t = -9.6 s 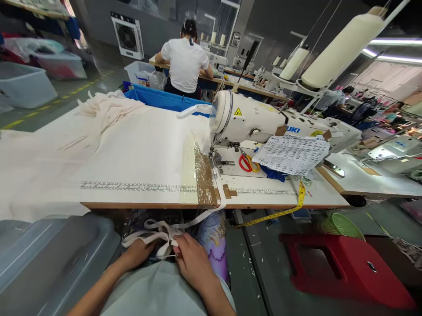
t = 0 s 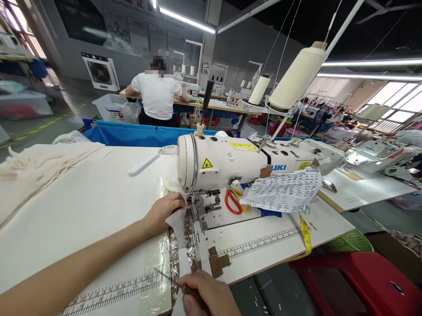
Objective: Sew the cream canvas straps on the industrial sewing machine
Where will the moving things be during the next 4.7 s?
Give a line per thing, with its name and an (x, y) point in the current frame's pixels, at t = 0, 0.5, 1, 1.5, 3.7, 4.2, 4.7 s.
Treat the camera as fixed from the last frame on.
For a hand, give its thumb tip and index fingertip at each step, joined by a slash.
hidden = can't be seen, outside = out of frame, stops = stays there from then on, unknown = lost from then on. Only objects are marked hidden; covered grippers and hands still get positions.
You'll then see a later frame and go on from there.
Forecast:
thin off-white fabric piece: (180, 239) (190, 240) (189, 240) (189, 237) (197, 250) (196, 275) (194, 270)
left hand: (183, 207)/(185, 210) (185, 207)/(185, 210) (186, 204)/(185, 211) (186, 205)/(186, 209) (179, 225)/(192, 215) (182, 225)/(192, 212) (181, 219)/(192, 215)

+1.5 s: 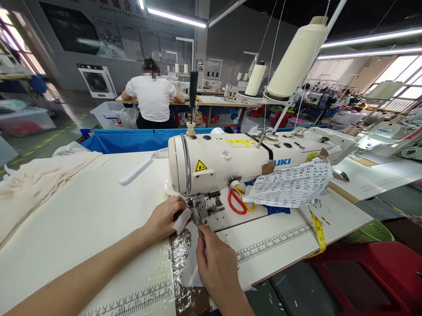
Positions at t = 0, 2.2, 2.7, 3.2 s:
thin off-white fabric piece: (191, 244) (201, 258) (201, 286) (199, 280)
left hand: (186, 210)/(186, 214) (181, 232)/(194, 219) (183, 231)/(193, 217) (182, 225)/(194, 220)

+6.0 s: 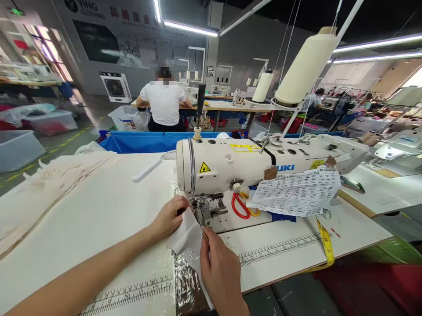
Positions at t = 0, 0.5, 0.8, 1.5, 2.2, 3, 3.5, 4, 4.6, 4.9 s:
thin off-white fabric piece: (189, 241) (189, 239) (189, 238) (189, 235) (188, 236) (195, 270) (196, 272) (196, 268) (192, 252) (189, 246)
wooden-handled awl: (204, 234) (203, 231) (203, 230) (202, 226) (201, 227) (207, 257) (212, 282) (211, 271) (201, 257) (198, 248)
left hand: (189, 208)/(189, 214) (190, 208)/(191, 214) (191, 208)/(192, 213) (192, 208)/(190, 213) (190, 208)/(190, 212) (190, 232)/(199, 219) (190, 237)/(198, 218) (193, 242)/(198, 221) (193, 241)/(197, 224) (191, 233)/(196, 218)

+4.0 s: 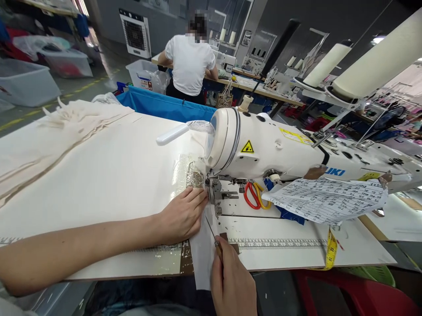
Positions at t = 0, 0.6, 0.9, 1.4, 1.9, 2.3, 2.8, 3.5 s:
long cream strap tape: (214, 243) (214, 243) (214, 243) (214, 243) (214, 243) (214, 243) (214, 243) (205, 218)
thin off-white fabric piece: (203, 239) (202, 225) (199, 219) (199, 217) (198, 187) (196, 182) (196, 177) (195, 168)
wooden-handled awl: (218, 246) (212, 232) (209, 223) (211, 227) (237, 249) (239, 251) (239, 251) (214, 236)
left hand: (203, 216)/(210, 198) (202, 215)/(208, 201) (202, 207)/(207, 195) (203, 208)/(206, 198) (205, 215)/(208, 200) (204, 217)/(209, 201) (205, 219)/(209, 204) (203, 206)/(207, 196)
right hand: (218, 255)/(215, 237) (216, 240)/(211, 226) (214, 230)/(208, 218) (212, 230)/(208, 221) (231, 251)/(228, 240) (233, 251)/(231, 240) (233, 251)/(231, 240) (210, 230)/(204, 220)

